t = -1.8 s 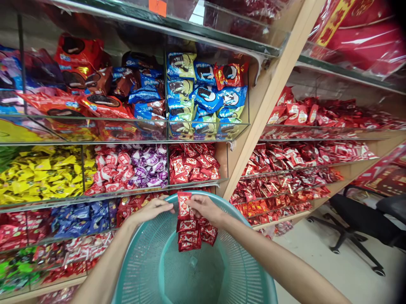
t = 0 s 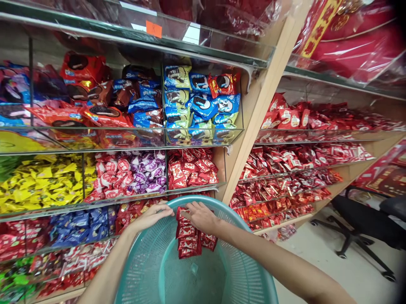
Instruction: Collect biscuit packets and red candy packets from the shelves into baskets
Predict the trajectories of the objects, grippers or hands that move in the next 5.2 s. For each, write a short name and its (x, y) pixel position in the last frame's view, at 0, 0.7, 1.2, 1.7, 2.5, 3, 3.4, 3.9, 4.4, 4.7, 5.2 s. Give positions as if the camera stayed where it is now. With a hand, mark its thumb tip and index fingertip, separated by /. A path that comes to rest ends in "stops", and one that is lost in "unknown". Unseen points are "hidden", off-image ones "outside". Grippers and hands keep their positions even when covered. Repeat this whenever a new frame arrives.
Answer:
right hand: (188, 217)/(182, 214) (189, 207)/(182, 203) (185, 158)/(192, 151) (186, 156)/(193, 156) (205, 217)/(207, 211) (205, 219)/(206, 212) (204, 184)/(205, 184) (210, 163)/(201, 158) (212, 167)/(199, 158) (211, 166)/(201, 157) (196, 199)/(188, 176)

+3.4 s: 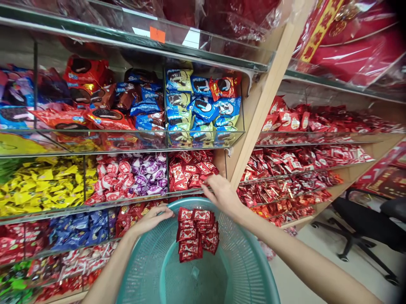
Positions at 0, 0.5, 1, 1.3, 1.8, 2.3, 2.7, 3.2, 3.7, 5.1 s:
red candy packet: hidden hidden hidden hidden (194, 194) (186, 231) (185, 232) (186, 232) stops
right hand: (205, 187)/(207, 187) (211, 166)/(202, 160) (213, 169)/(200, 160) (212, 168)/(202, 160) (198, 201)/(190, 179) (191, 241)/(188, 229) (189, 242)/(189, 233) (186, 236)/(192, 225) (198, 170)/(205, 167) (197, 223)/(194, 213)

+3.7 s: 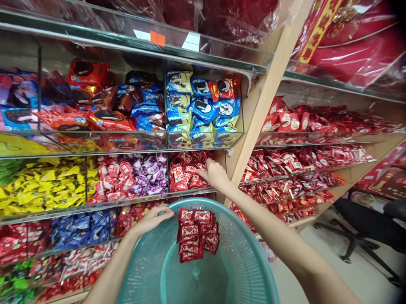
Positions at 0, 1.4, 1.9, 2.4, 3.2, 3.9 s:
red candy packet: hidden hidden hidden hidden (209, 169) (199, 200)
right hand: (198, 170)/(205, 167) (197, 223)/(194, 212) (193, 222)/(193, 210) (200, 182)/(200, 182) (207, 174)/(210, 169) (204, 197)/(194, 199)

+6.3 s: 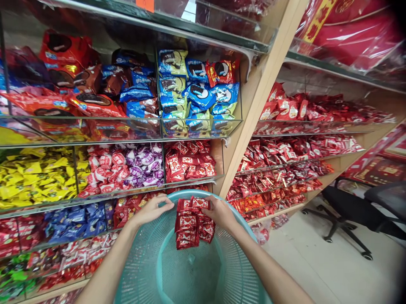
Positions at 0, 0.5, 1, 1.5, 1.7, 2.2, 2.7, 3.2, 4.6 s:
red candy packet: hidden hidden hidden (192, 160) (194, 160) (198, 154) (200, 175) (203, 194) (187, 219)
right hand: (204, 209)/(205, 201) (203, 207)/(207, 197) (188, 166)/(187, 157) (188, 165)/(187, 154) (189, 164)/(189, 156) (199, 146)/(200, 157) (203, 174)/(200, 174) (202, 197)/(196, 182) (190, 221)/(187, 213)

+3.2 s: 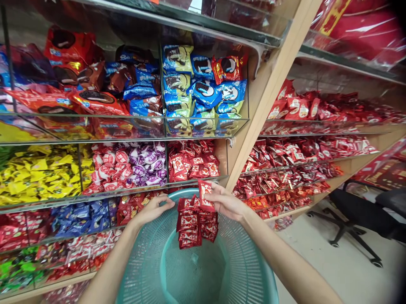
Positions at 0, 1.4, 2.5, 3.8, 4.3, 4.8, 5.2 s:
red candy packet: (206, 195) (189, 219) (190, 217) (189, 216) (189, 216) hidden hidden
red candy packet: hidden hidden hidden hidden (190, 156) (197, 207) (188, 202)
right hand: (205, 198)/(199, 183) (193, 221)/(189, 213) (194, 220)/(200, 217) (186, 152)/(185, 150) (192, 160)/(188, 153) (207, 217)/(194, 209) (191, 204)/(187, 200)

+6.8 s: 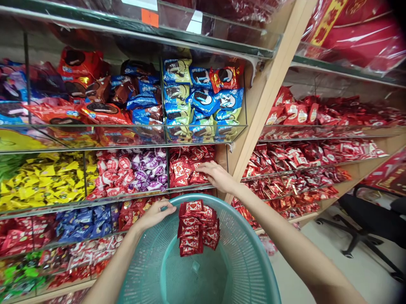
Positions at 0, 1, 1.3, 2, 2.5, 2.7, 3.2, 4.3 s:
red candy packet: hidden (200, 169) (214, 168) (210, 192) (205, 202) (206, 202) (199, 207) (193, 224)
right hand: (209, 174)/(195, 171) (206, 176)/(195, 173) (215, 175)/(215, 160) (211, 192)/(208, 180) (205, 204)/(202, 194) (203, 208)/(204, 196) (198, 216)/(196, 198) (198, 224)/(198, 214)

